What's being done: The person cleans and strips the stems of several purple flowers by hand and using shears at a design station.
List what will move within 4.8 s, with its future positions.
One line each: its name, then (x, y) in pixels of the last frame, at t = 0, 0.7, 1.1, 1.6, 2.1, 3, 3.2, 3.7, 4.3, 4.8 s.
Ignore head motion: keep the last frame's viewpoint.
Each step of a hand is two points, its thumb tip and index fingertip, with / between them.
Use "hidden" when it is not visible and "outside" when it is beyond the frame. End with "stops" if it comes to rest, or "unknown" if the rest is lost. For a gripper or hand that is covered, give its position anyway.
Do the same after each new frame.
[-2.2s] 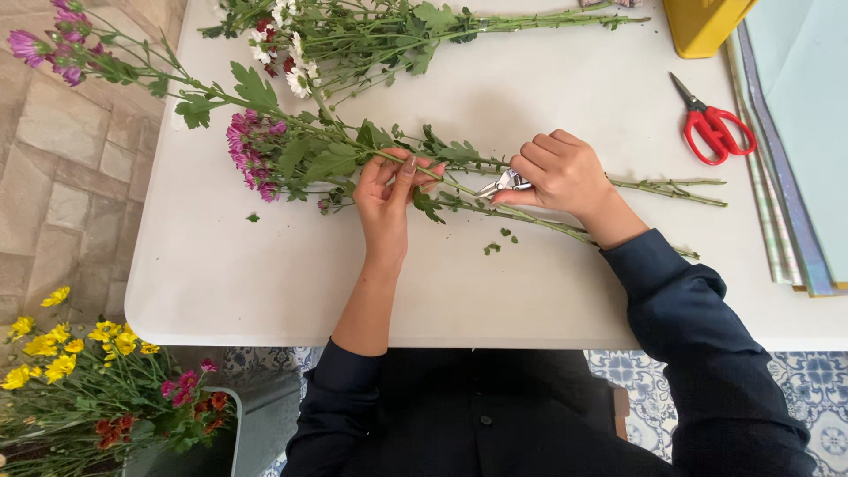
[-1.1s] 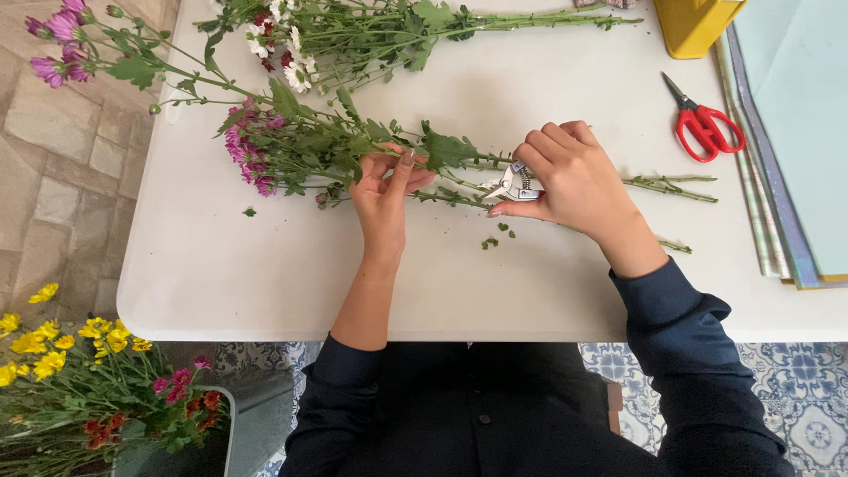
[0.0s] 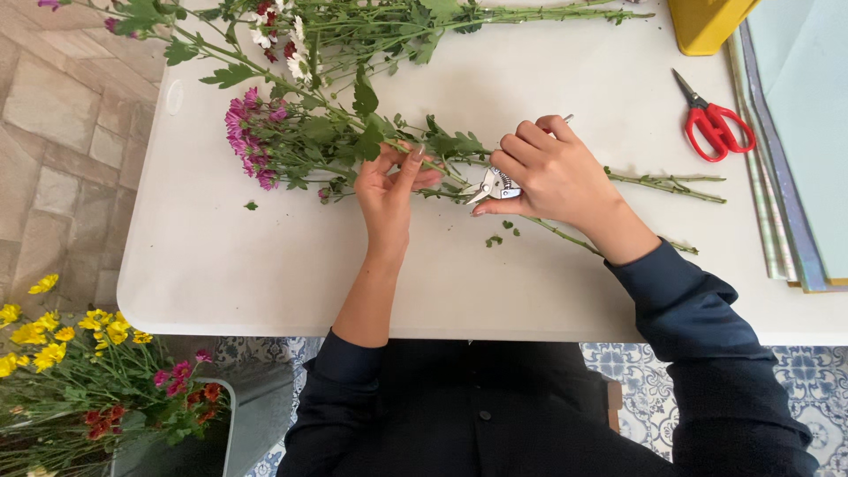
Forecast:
metal pruning shears: (501, 184) (510, 170) (500, 172) (497, 173) (495, 172) (524, 172) (518, 193) (514, 216) (533, 221) (529, 215)
left hand: (418, 155)/(415, 154) (420, 155)/(416, 152) (419, 155)/(415, 151) (420, 155)/(417, 154) (420, 152)/(420, 158) (418, 152)/(415, 146) (414, 151)/(412, 145) (417, 152)/(410, 141) (417, 155)/(393, 124) (402, 148)/(386, 114)
right hand: (468, 200)/(510, 168) (481, 199)/(512, 156) (472, 200)/(508, 157) (466, 195)/(509, 159) (468, 192)/(513, 160) (498, 187)/(507, 173) (499, 201)/(501, 194) (508, 205)/(503, 202) (524, 206)/(521, 206) (504, 220)/(517, 199)

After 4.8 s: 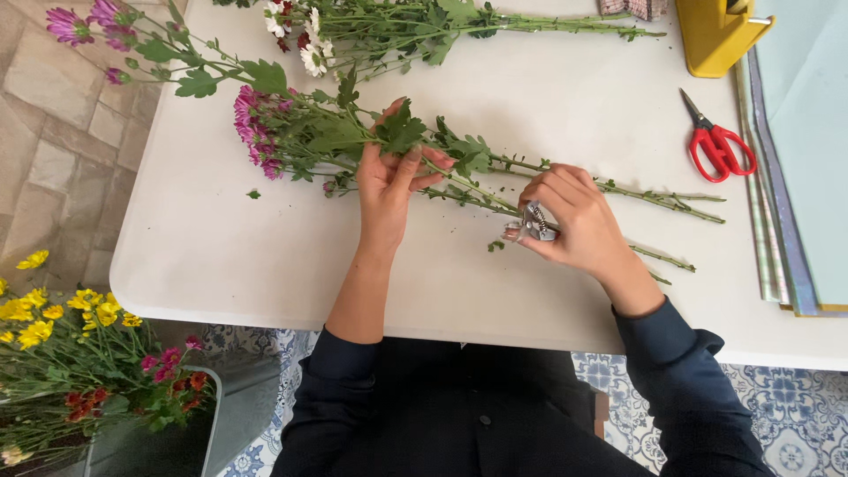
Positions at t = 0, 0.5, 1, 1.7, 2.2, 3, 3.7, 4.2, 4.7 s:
metal pruning shears: (535, 223) (520, 178) (506, 178) (502, 177) (512, 172) (498, 177) (490, 169) (485, 166) (510, 148)
right hand: (510, 226)/(525, 206) (493, 219)/(511, 167) (488, 216)/(502, 167) (488, 210)/(507, 166) (499, 201)/(511, 167) (467, 195)/(505, 164) (461, 195)/(506, 157) (459, 190)/(504, 155) (488, 166)/(514, 143)

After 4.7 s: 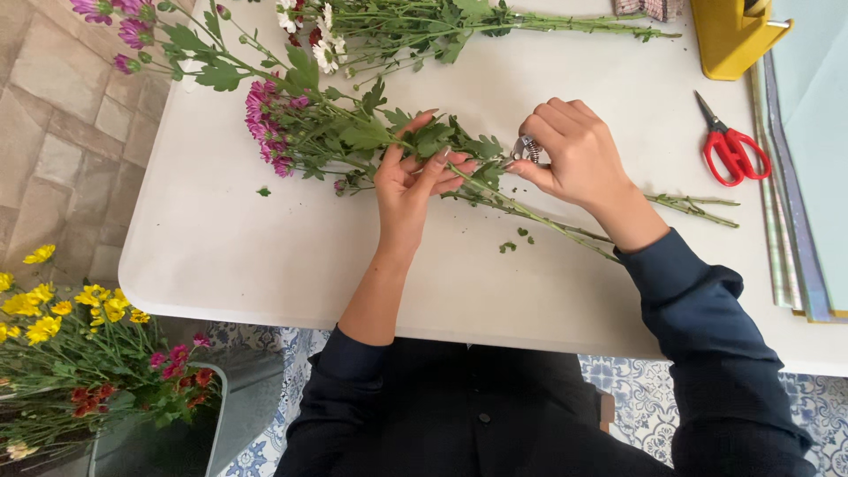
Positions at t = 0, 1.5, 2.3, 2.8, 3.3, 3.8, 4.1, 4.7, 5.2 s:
metal pruning shears: (526, 150) (563, 205) (552, 166) (513, 161) (512, 161) (520, 155) (535, 155) (539, 169) (535, 173)
purple chrysanthemum stem: (400, 143) (422, 151) stops
left hand: (443, 154)/(427, 115) (403, 146)/(413, 119) (400, 141)/(415, 130) (397, 140)/(404, 119) (401, 138)/(408, 122) (399, 139)/(400, 117) (399, 141)/(400, 118) (398, 140)/(405, 123) (398, 140)/(399, 118)
right hand: (504, 168)/(529, 145) (545, 204)/(549, 201) (548, 145)/(553, 144) (519, 134)/(522, 135) (512, 143)/(525, 140) (511, 140)/(529, 142) (518, 142)/(536, 137) (539, 149)/(548, 148) (538, 157)/(553, 159)

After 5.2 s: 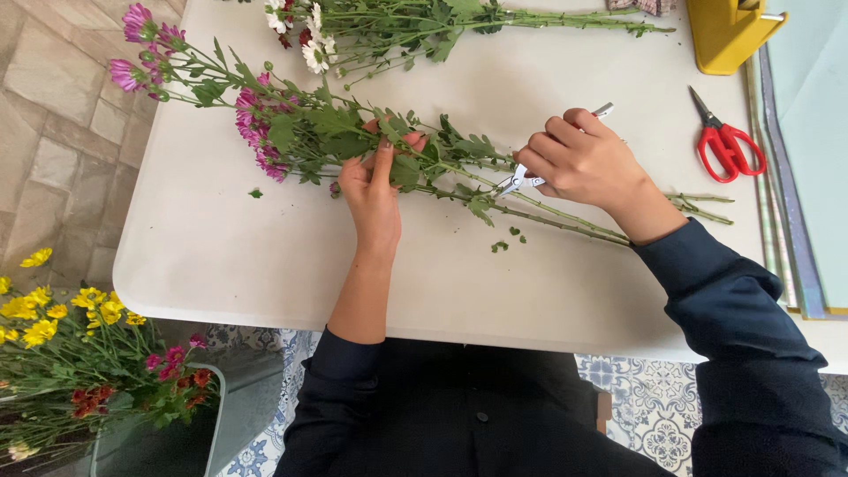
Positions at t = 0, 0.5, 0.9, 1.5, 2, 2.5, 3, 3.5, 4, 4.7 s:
metal pruning shears: (527, 174) (545, 157) (515, 161) (504, 157) (503, 159) (505, 163) (500, 160) (498, 161) (498, 160) (510, 154)
right hand: (530, 157)/(545, 159) (521, 151)/(548, 143) (515, 143)/(523, 137) (503, 137)/(506, 134) (502, 137)/(504, 136) (509, 136)/(507, 136) (501, 134)/(505, 135) (505, 139)/(500, 133) (490, 138)/(514, 136) (496, 140)/(521, 140)

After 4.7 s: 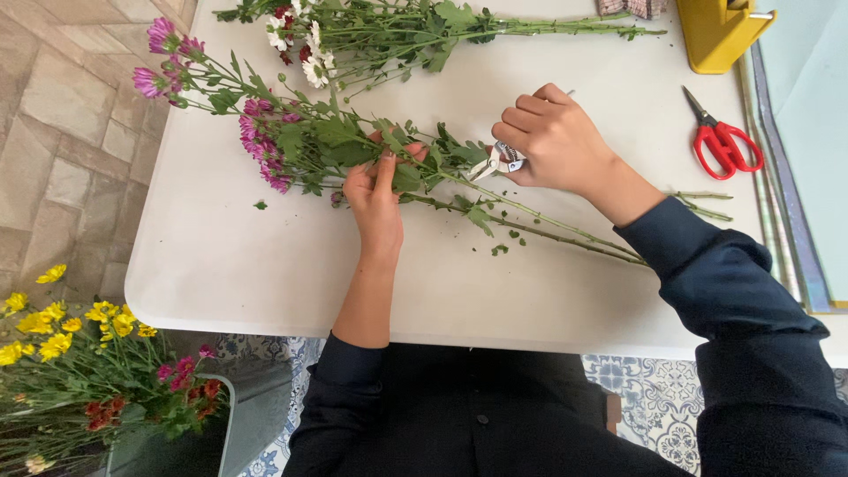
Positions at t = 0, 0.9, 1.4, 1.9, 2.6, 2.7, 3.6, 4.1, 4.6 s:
metal pruning shears: (505, 159) (557, 209) (586, 202) (603, 190) (581, 208) (586, 206) (586, 211) (626, 188) (551, 108)
purple chrysanthemum stem: (409, 162) (424, 164) (436, 167) (448, 170) (430, 176) (432, 175) (427, 177) (455, 159) (451, 94)
left hand: (391, 154)/(399, 137) (384, 149)/(396, 138) (331, 152)/(361, 120) (354, 147)/(350, 129) (345, 146)/(343, 136) (348, 145)/(346, 134) (328, 148)/(334, 140) (332, 127)/(329, 108) (330, 80)/(328, 76)
right hand: (490, 145)/(516, 145) (544, 219)/(544, 209) (561, 207)/(557, 212) (581, 204)/(577, 211) (560, 213)/(558, 216) (563, 211)/(559, 212) (565, 220)/(560, 216) (594, 190)/(592, 188) (556, 109)/(548, 100)

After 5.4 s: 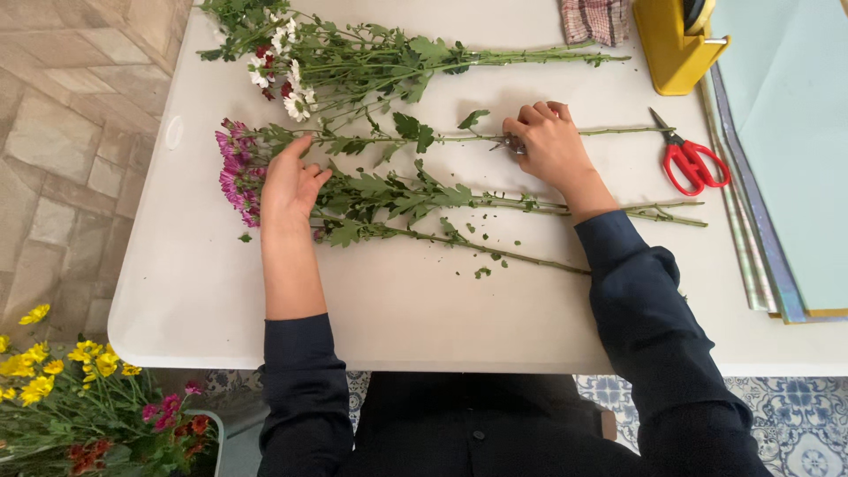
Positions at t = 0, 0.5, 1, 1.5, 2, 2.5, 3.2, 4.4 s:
metal pruning shears: (514, 143) (526, 142) (524, 252) (520, 266) (527, 266) (515, 246) (476, 248) (438, 208)
purple chrysanthemum stem: (440, 238) (440, 238) (440, 238) (440, 238) (424, 248) (393, 221) (396, 217) (385, 221)
left hand: (310, 135)/(295, 149) (311, 154)/(302, 136) (340, 222)/(342, 204) (369, 258)/(362, 246) (335, 241)/(327, 238) (277, 213)/(280, 195) (361, 185)/(335, 169) (340, 189)/(290, 146)
right hand: (522, 151)/(510, 132) (515, 155)/(515, 137) (520, 262)/(520, 245) (518, 272)/(518, 261) (519, 273)/(522, 266) (500, 256)/(499, 247) (463, 253)/(465, 244) (433, 206)/(434, 197)

